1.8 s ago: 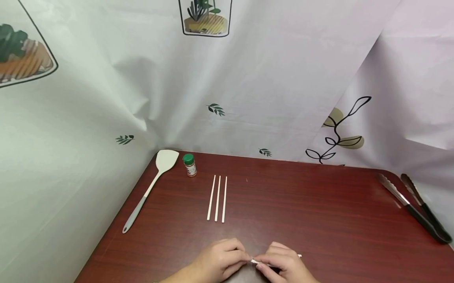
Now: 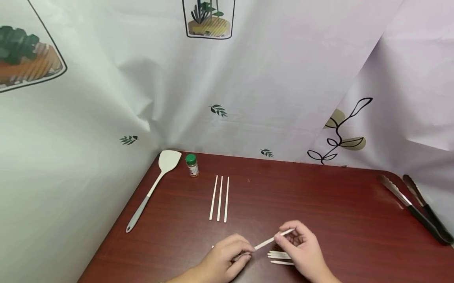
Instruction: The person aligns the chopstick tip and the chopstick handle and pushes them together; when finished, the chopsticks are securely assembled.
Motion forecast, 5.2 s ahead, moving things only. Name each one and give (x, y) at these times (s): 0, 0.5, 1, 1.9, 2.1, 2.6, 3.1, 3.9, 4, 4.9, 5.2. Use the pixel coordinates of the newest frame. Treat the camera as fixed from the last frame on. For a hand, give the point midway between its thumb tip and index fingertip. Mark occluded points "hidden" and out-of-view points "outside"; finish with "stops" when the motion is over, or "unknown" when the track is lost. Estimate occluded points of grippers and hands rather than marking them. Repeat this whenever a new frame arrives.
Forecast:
white chopstick handle: (260, 245) (259, 236) (246, 220) (236, 210) stops
white chopstick tip: (282, 234) (271, 212) (249, 195) (236, 189) stops
left hand: (251, 259) (253, 270) (244, 246) (234, 226) (233, 224) (238, 230) (242, 248) (241, 255) (241, 255) (241, 240) (240, 235)
right hand: (276, 237) (264, 211) (245, 193) (232, 188) (231, 186) (253, 198) (279, 230) (269, 259) (269, 259) (271, 249) (273, 246)

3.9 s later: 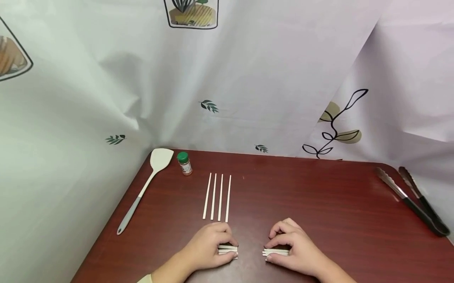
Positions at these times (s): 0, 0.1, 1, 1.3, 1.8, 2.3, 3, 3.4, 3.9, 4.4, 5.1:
white chopstick handle: hidden hidden (224, 235) (229, 232) (240, 249) (243, 255) (241, 252) (246, 252) (250, 245) (250, 240) (240, 218)
white chopstick tip: hidden hidden (279, 244) (279, 244) (271, 257) (264, 263) (267, 254) (264, 256) (273, 242) (266, 207) (242, 192)
left hand: (234, 255) (234, 255) (234, 240) (233, 235) (243, 254) (247, 262) (245, 259) (244, 261) (246, 253) (247, 256) (239, 228)
right hand: (263, 258) (263, 259) (265, 249) (266, 245) (257, 259) (253, 266) (254, 259) (251, 261) (259, 245) (261, 202) (238, 190)

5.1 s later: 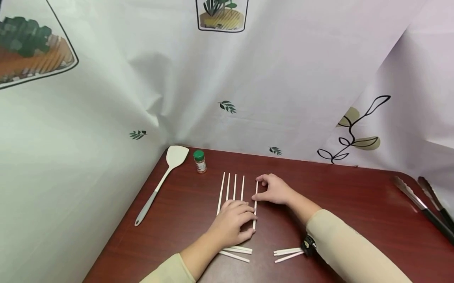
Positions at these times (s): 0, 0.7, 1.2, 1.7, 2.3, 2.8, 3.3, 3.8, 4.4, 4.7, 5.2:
white chopstick handle: hidden hidden hidden hidden hidden hidden hidden (246, 248) (246, 238) (250, 239) (257, 249)
white chopstick tip: hidden hidden hidden hidden hidden hidden hidden (289, 253) (291, 248) (293, 244) (284, 257)
left hand: (253, 228) (250, 223) (251, 221) (252, 230) (251, 253) (248, 258) (250, 257) (250, 256) (250, 244) (253, 244) (259, 255)
right hand: (252, 190) (251, 189) (260, 198) (275, 226) (276, 254) (275, 261) (276, 260) (277, 261) (278, 251) (279, 245) (270, 261)

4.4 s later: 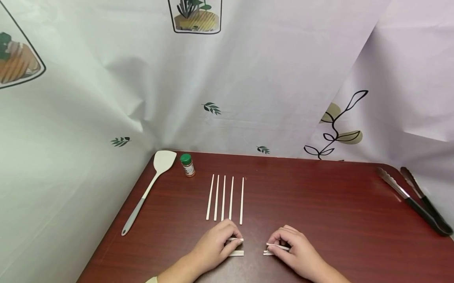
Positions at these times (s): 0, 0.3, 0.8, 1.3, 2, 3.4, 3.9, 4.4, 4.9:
white chopstick handle: (235, 240) (239, 240) (246, 250) (247, 253) (247, 253) (261, 238) (266, 227) (254, 215) (255, 213)
white chopstick tip: (279, 246) (281, 242) (272, 256) (269, 259) (270, 255) (283, 226) (276, 199) (257, 197) (258, 198)
left hand: (238, 245) (241, 245) (248, 255) (250, 260) (251, 260) (255, 253) (266, 246) (262, 241) (261, 239)
right hand: (267, 250) (268, 244) (258, 261) (256, 264) (258, 261) (277, 228) (274, 196) (258, 199) (255, 199)

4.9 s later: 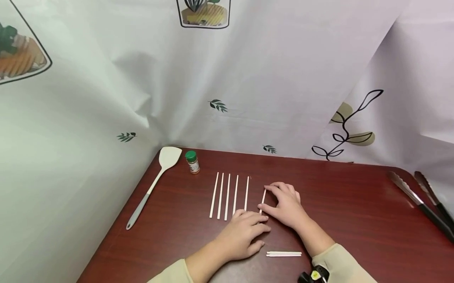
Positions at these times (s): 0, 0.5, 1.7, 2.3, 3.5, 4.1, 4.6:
white chopstick handle: (260, 214) (258, 219) (253, 212) (249, 208) (253, 212) stops
white chopstick tip: (263, 198) (259, 193) (253, 188) (249, 187) (253, 189) stops
left hand: (265, 241) (258, 231) (254, 223) (251, 223) (254, 228) (245, 240) (244, 256)
right hand: (259, 199) (256, 198) (250, 195) (245, 194) (257, 196) (268, 228) (267, 258)

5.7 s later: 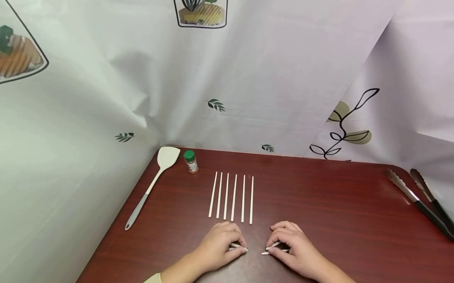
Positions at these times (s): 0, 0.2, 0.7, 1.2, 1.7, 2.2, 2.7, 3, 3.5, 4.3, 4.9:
white chopstick handle: (238, 246) (238, 243) (240, 241) (244, 246) (246, 250) (251, 251) (252, 251) (253, 252) (254, 252) (255, 244) (270, 235)
white chopstick tip: (276, 244) (278, 240) (271, 242) (265, 252) (265, 254) (263, 253) (264, 253) (263, 253) (264, 253) (279, 221) (277, 202)
left hand: (243, 254) (243, 251) (244, 247) (249, 253) (250, 257) (250, 258) (252, 258) (252, 258) (254, 259) (259, 250) (272, 247)
right hand: (266, 253) (267, 247) (264, 245) (257, 257) (257, 258) (257, 258) (256, 258) (256, 259) (257, 259) (278, 212) (274, 198)

